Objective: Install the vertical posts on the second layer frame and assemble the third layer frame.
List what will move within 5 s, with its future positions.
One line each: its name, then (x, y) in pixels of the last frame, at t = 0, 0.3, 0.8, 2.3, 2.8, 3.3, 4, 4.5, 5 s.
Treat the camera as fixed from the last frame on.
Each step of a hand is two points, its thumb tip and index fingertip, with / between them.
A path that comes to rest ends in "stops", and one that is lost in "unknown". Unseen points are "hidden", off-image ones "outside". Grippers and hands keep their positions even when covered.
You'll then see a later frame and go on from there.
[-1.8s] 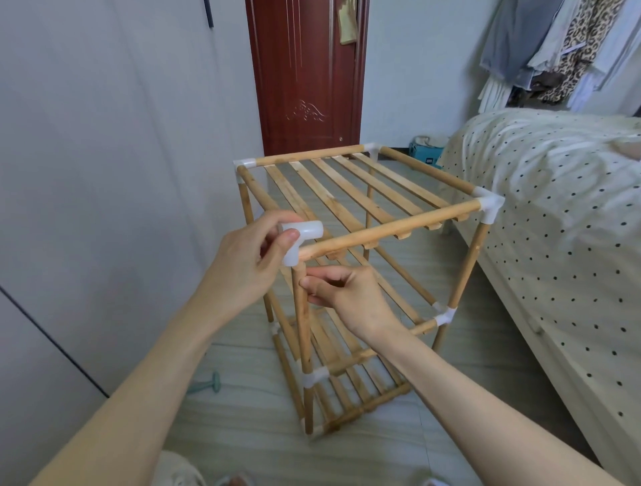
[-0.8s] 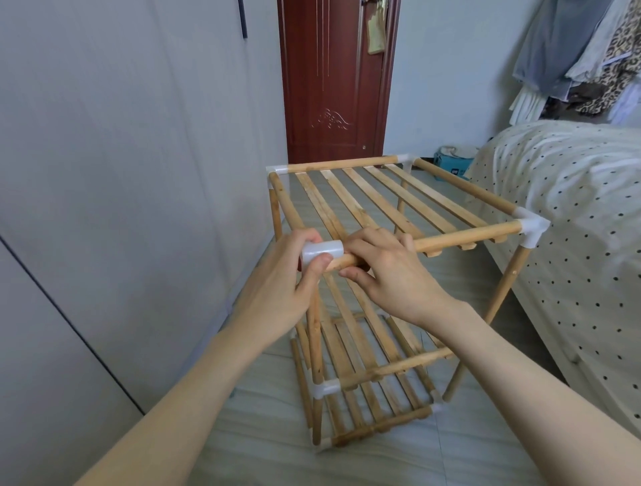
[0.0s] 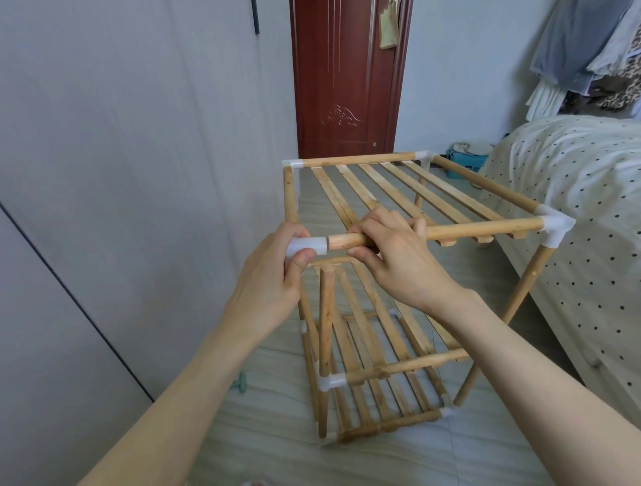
wooden slatted shelf rack: (401, 291) (400, 288) (405, 288) (402, 272) (396, 269) (408, 266) (410, 281) stops
white plastic corner connector: (303, 248) (303, 240) (303, 235) (330, 247) (331, 248) (330, 243) (323, 240) stops
left hand: (311, 247)/(314, 238) (309, 239)/(310, 231) (311, 234)/(314, 225) (268, 200)/(282, 197) (255, 206)/(273, 197) (284, 197)/(289, 194) (313, 215)/(303, 203) (307, 218)/(303, 205) (310, 219)/(309, 208)
right hand: (347, 245)/(346, 240) (343, 245)/(341, 240) (343, 250)/(343, 243) (288, 174)/(293, 184) (292, 185)/(292, 183) (308, 189)/(297, 193) (351, 249)/(344, 240) (352, 243)/(347, 235) (353, 242)/(348, 234)

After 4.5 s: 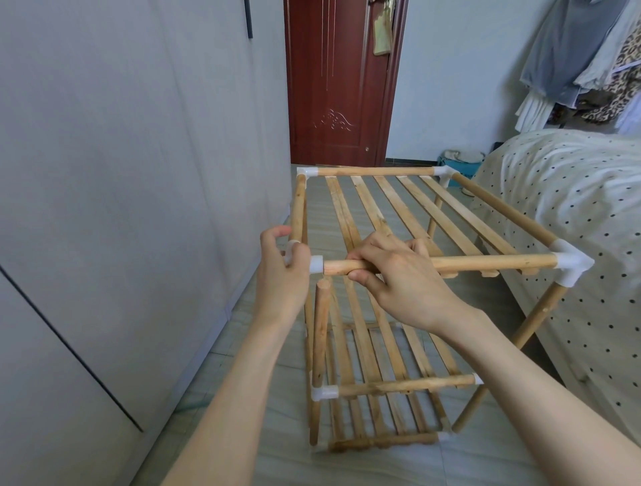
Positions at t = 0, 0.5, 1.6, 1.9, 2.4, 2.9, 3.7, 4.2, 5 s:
wooden slatted shelf rack: (406, 306) (405, 307) (405, 310) (403, 315) (407, 327) (412, 308) (399, 320) (405, 311) (404, 324)
white plastic corner connector: (311, 264) (315, 264) (344, 263) (346, 273) (368, 291) (413, 317) (467, 330) (503, 339) (503, 339)
left hand: (299, 240)/(295, 225) (302, 241)/(301, 228) (360, 296)/(337, 301) (362, 317)/(347, 293) (351, 235)/(351, 242) (405, 290)/(405, 308) (496, 313)/(482, 310) (489, 260)/(483, 265) (459, 261)/(445, 244)
right hand: (345, 267)/(340, 258) (347, 266)/(341, 257) (387, 263)/(374, 256) (391, 275)/(376, 265) (409, 249)/(408, 290) (431, 263)/(438, 294) (536, 255)/(495, 269) (565, 243)/(539, 241) (489, 254)/(480, 262)

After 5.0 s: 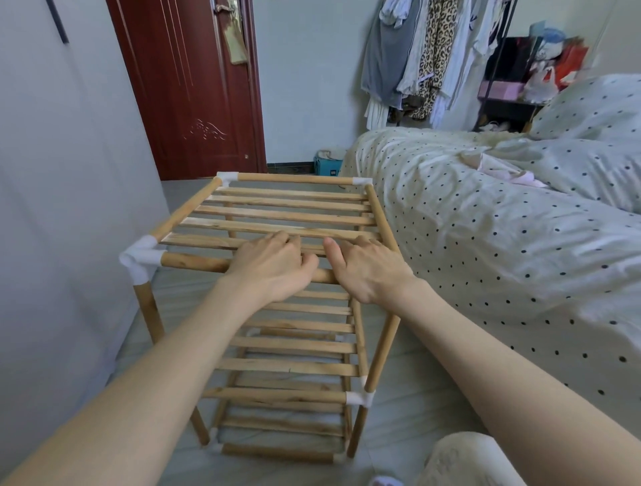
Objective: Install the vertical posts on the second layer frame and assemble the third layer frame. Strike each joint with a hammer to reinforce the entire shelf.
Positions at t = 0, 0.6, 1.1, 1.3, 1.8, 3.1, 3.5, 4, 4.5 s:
wooden slatted shelf rack: (275, 311) (275, 307) (277, 308) (278, 309) (283, 309) (285, 286) (278, 284) stops
left hand: (309, 245)/(301, 233) (310, 234)/(294, 242) (311, 239)/(307, 232) (311, 237)/(304, 236) (312, 236)/(302, 241) (231, 208)/(223, 228) (245, 273)/(239, 221) (195, 355)/(216, 313) outside/(94, 463)
right hand: (328, 234)/(331, 242) (328, 228)/(328, 247) (330, 236)/(340, 257) (328, 233)/(342, 256) (330, 228)/(345, 254) (342, 200)/(345, 224) (328, 276)/(338, 229) (245, 345)/(242, 321) (203, 475)/(194, 452)

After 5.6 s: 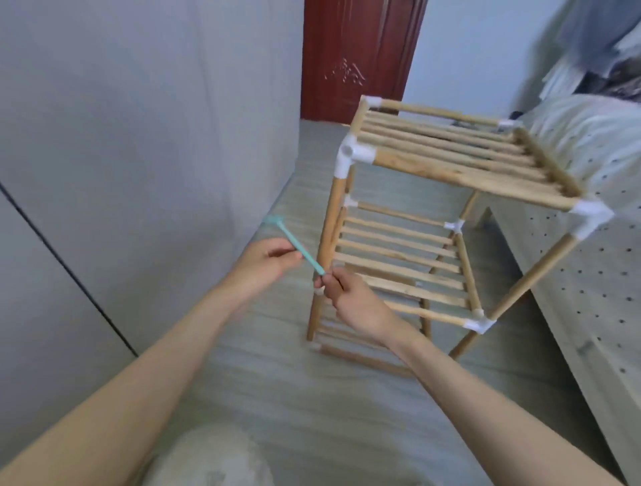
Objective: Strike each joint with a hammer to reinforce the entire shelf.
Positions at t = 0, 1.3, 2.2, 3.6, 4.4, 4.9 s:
wooden slatted shelf rack: (426, 235) (428, 250) (426, 243) (420, 246) (432, 243) (434, 244)
small teal hammer: (296, 243) (528, 33) (395, 139) (556, 9) outside outside
left hand: (300, 254)/(304, 250) (343, 224)/(346, 214) (342, 222)/(347, 211) (342, 220)/(346, 213) (480, 231)/(529, 162) (473, 242)/(513, 180)
right hand: (324, 274)/(315, 285) (488, 133)/(473, 147) (444, 166)/(444, 183) (490, 116)/(482, 138) outside outside

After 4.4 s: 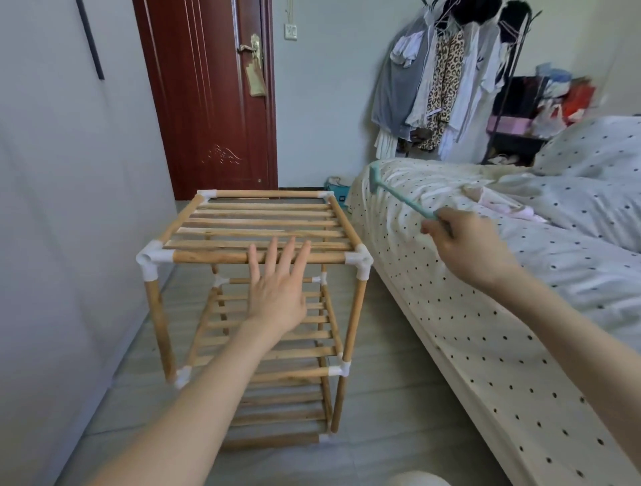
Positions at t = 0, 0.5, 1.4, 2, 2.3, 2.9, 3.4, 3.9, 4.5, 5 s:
small teal hammer: (399, 195) (394, 260) (462, 186) (366, 237) (335, 225) (366, 232) (452, 162) (427, 182) (372, 224) (303, 215)
left hand: (299, 285)/(309, 230) (297, 295)/(307, 243) (299, 298)/(308, 245) (244, 257)/(257, 275) (188, 241)/(193, 236) (230, 279)/(220, 249) (230, 282)/(219, 247) (229, 285)/(220, 246) (218, 295)/(225, 241) (201, 303)/(202, 239)
right hand: (430, 212)/(429, 228) (420, 265)/(416, 286) (448, 244)/(439, 262) (382, 267)/(379, 288) (356, 256)/(354, 278) (388, 244)/(386, 266) (424, 221)/(414, 243) (427, 230)/(422, 251) (382, 249)/(382, 267) (323, 235)/(330, 248)

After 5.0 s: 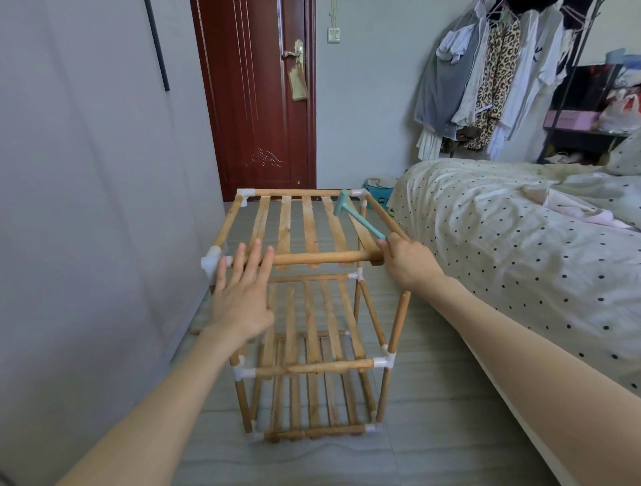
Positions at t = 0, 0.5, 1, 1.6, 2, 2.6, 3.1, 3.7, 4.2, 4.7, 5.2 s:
wooden slatted shelf rack: (309, 311) (341, 313) (329, 312) (326, 309) (326, 308) (326, 310) (319, 307) (322, 312) (356, 312) (356, 305) (356, 305)
small teal hammer: (359, 216) (374, 207) (384, 232) (547, 173) (465, 250) (454, 271) (461, 229) (450, 217) (366, 232) (265, 312) (220, 331)
left hand: (259, 299)/(263, 238) (329, 268)/(331, 249) (274, 279)/(282, 233) (316, 292)/(328, 240) (316, 295)/(328, 242) (308, 294)/(321, 241) (287, 286)/(297, 231) (398, 295)/(373, 270) (290, 266)/(296, 256) (246, 337)/(238, 299) (177, 399)/(175, 376)
right hand: (380, 237)/(385, 250) (386, 234)/(384, 250) (407, 251)/(407, 271) (546, 224)/(533, 245) (491, 266)/(490, 288) (485, 292)/(483, 304) (467, 262)/(462, 282) (442, 252)/(430, 263) (387, 262)/(378, 249) (295, 337)/(295, 347) (223, 346)/(224, 355)

